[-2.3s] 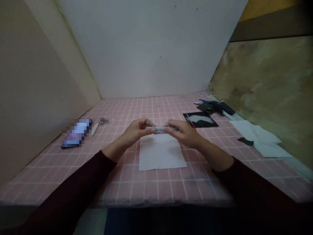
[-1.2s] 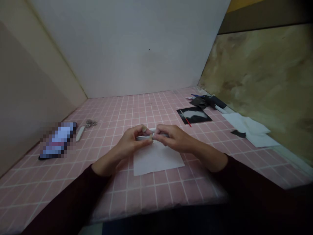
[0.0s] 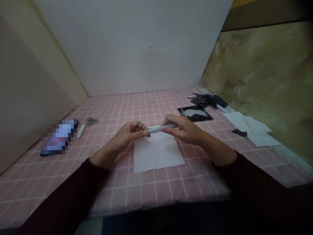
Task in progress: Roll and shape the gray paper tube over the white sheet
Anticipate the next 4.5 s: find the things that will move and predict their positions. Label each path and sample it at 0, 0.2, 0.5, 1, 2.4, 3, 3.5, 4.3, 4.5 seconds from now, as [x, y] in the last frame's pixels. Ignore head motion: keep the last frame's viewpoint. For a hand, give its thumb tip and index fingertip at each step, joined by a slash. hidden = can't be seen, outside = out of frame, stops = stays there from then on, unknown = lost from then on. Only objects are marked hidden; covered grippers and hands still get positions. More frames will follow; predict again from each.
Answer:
gray paper tube: [161, 128] [157, 133] [155, 136] [162, 128] [155, 132] [160, 128] [156, 133] [162, 127] [156, 132]
right hand: [159, 132]/[161, 132] [158, 136]/[158, 133] [157, 136]/[158, 135] [160, 131]/[163, 133] [159, 130]/[163, 133] [160, 132]/[162, 132] [160, 132]/[163, 135] [160, 125]/[169, 133] [159, 127]/[167, 135]

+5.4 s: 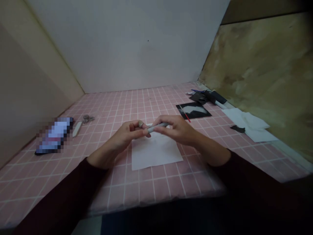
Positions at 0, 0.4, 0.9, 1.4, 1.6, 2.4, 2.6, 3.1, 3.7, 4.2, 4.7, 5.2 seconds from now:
gray paper tube: [153, 129] [152, 130] [159, 123] [158, 122] [157, 121] [157, 121] [157, 121] [158, 125] [153, 130] [153, 127] [154, 127] [152, 130]
left hand: [148, 130]/[146, 130] [151, 135]/[146, 129] [143, 128]/[144, 125] [145, 129]/[146, 122] [144, 126]/[145, 120] [141, 126]/[143, 119] [141, 126]/[143, 119] [145, 130]/[146, 124] [149, 135]/[146, 129] [146, 133]/[146, 129] [146, 133]/[147, 128] [146, 134]/[147, 131]
right hand: [157, 126]/[157, 128] [157, 125]/[163, 131] [162, 117]/[168, 126] [162, 115]/[171, 125] [162, 116]/[170, 125] [161, 121]/[160, 122] [160, 123]/[158, 123] [160, 119]/[170, 130] [155, 129]/[157, 130] [157, 129]/[158, 128] stops

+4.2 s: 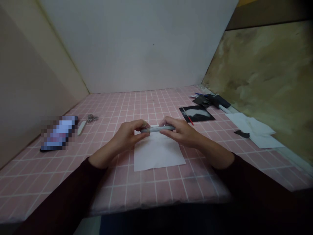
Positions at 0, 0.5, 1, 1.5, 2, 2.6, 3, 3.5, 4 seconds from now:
gray paper tube: [157, 129] [157, 129] [155, 132] [159, 130] [157, 133] [156, 134] [156, 136] [161, 132] [161, 131]
left hand: [149, 134]/[150, 131] [149, 134]/[150, 129] [149, 135]/[150, 133] [151, 136]/[150, 137] [152, 137]/[151, 133] [152, 137]/[152, 134] [153, 140]/[152, 141] stops
right hand: [160, 131]/[161, 129] [161, 132]/[161, 130] [160, 134]/[160, 132] [160, 133]/[161, 132] [158, 130]/[165, 135] [160, 129]/[167, 133] [161, 136]/[162, 135] [163, 132]/[162, 132] [163, 131]/[164, 132]

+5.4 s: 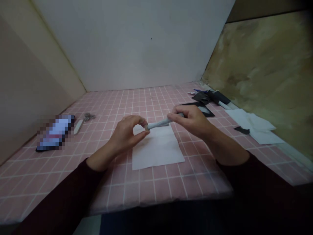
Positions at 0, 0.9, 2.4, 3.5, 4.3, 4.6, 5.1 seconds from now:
gray paper tube: [163, 122] [162, 124] [150, 140] [164, 124] [157, 127] stops
left hand: [149, 132]/[147, 129] [152, 134]/[152, 134] [153, 140]/[154, 142] [151, 136]/[147, 132] [148, 131]/[147, 128] [148, 133]/[147, 129] [152, 135]/[153, 135]
right hand: [163, 119]/[169, 126] [162, 126]/[164, 127] [158, 134]/[158, 133] [163, 120]/[170, 128] [161, 122]/[169, 130] [161, 122]/[167, 128] [160, 129]/[159, 128]

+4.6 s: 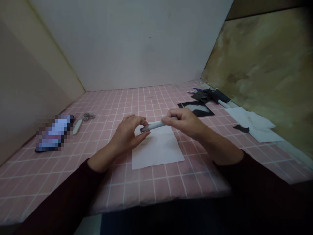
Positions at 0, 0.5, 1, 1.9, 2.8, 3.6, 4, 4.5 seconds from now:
gray paper tube: [158, 124] [159, 126] [152, 135] [158, 127] [157, 130] [158, 127] [154, 131] [160, 124]
left hand: [148, 132]/[147, 128] [151, 134]/[152, 134] [150, 137]/[153, 143] [150, 137]/[151, 141] [152, 138]/[149, 133] [149, 131]/[148, 129] [150, 133]/[150, 131] [148, 132]/[147, 129]
right hand: [160, 121]/[167, 127] [159, 128]/[159, 127] [160, 131]/[158, 130] [159, 128]/[157, 127] [159, 126]/[164, 131] [161, 121]/[168, 130] [159, 125]/[167, 131] [161, 121]/[166, 127]

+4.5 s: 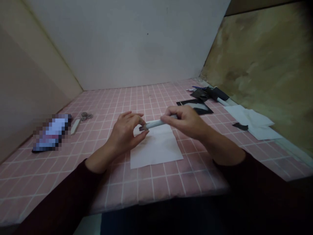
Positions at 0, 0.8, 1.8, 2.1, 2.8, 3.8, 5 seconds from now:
gray paper tube: [158, 123] [156, 127] [161, 124] [154, 132] [162, 123] stops
left hand: [146, 131]/[145, 128] [150, 135]/[149, 132] [150, 140]/[151, 144] [150, 141]/[151, 143] [150, 140]/[150, 140] [147, 132]/[144, 129] [150, 137]/[150, 138]
right hand: [159, 120]/[164, 126] [158, 128]/[156, 127] [160, 126]/[160, 125] [157, 130]/[157, 129] [159, 124]/[161, 124] [162, 117]/[170, 125] [160, 118]/[163, 122]

